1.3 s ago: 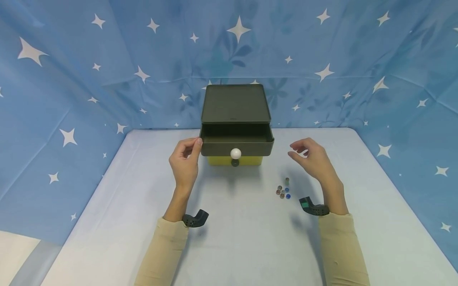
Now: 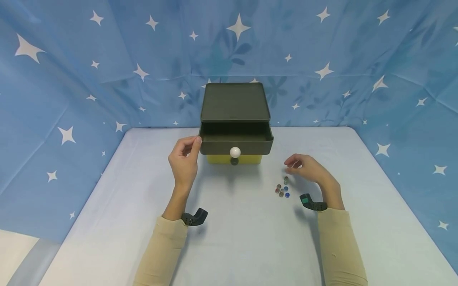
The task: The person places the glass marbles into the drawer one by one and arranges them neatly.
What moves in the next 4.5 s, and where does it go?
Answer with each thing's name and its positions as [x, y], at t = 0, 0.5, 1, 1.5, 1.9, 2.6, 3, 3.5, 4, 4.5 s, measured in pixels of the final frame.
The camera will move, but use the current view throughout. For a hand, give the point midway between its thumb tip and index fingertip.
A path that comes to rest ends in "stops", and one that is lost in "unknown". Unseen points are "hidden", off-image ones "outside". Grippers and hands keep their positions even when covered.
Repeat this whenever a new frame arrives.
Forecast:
dark olive glass marble: [286, 179] [286, 179] [286, 179] [286, 179] [286, 178] [287, 178] [286, 177] [287, 169] [287, 161] [286, 156]
right hand: [290, 168] [290, 175] [289, 176] [290, 178] [290, 178] [291, 178] [290, 176] [291, 168] [291, 161] [291, 156]

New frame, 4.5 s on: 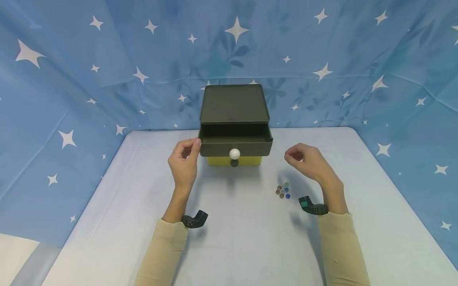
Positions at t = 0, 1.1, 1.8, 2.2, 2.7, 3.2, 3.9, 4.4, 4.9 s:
dark olive glass marble: [286, 156] [281, 147] [276, 140] [273, 138] [270, 139] [269, 138] [269, 138] hidden hidden
right hand: [291, 157] [286, 149] [281, 142] [277, 140] stops

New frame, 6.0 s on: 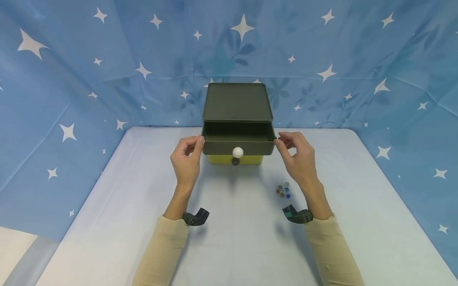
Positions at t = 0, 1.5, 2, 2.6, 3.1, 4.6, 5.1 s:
right hand: [282, 139] [287, 149] [284, 160] [282, 168] [282, 173] [282, 184] [283, 183]

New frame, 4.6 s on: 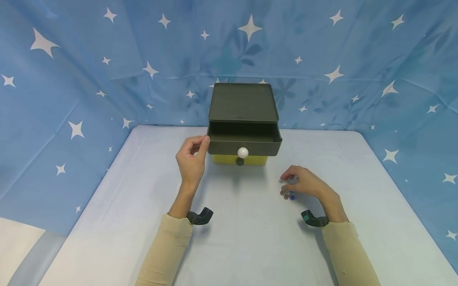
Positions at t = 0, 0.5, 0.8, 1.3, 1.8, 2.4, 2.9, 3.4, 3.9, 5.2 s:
dark brown glass marble: [283, 188] [283, 184] [283, 184] [283, 183] [282, 174] [283, 165] [285, 158] [287, 153] [287, 147] [280, 140]
right hand: [287, 185] [288, 184] [288, 184] [289, 183] [287, 176] [288, 167] [290, 160] [292, 155] [291, 150] [285, 140]

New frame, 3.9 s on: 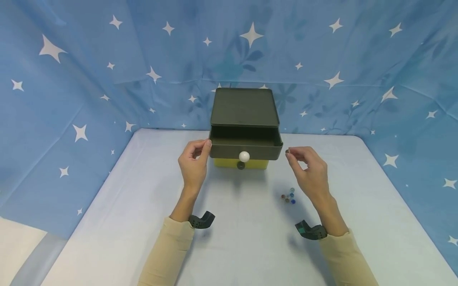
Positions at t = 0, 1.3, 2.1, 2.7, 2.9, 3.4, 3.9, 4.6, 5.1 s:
dark brown glass marble: [288, 151] [281, 144] hidden hidden hidden hidden hidden hidden hidden
right hand: [292, 153] [286, 144] [288, 145] [295, 149] [298, 152] [298, 154] [297, 160] [295, 174] [296, 182]

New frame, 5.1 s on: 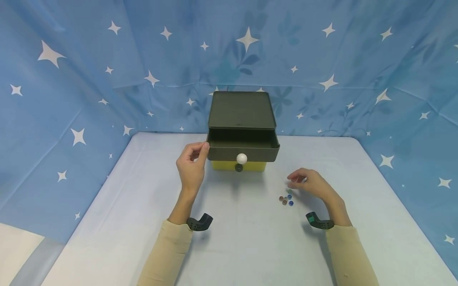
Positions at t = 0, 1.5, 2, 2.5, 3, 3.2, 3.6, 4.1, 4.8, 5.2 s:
pale green glass marble: [290, 191] [290, 191] [290, 179] [291, 161] [290, 155] [288, 154] [285, 153] [281, 150] [278, 146] hidden
right hand: [293, 183] [294, 189] [293, 180] [294, 162] [295, 156] [293, 155] [290, 154] [286, 150] [283, 148] [283, 148]

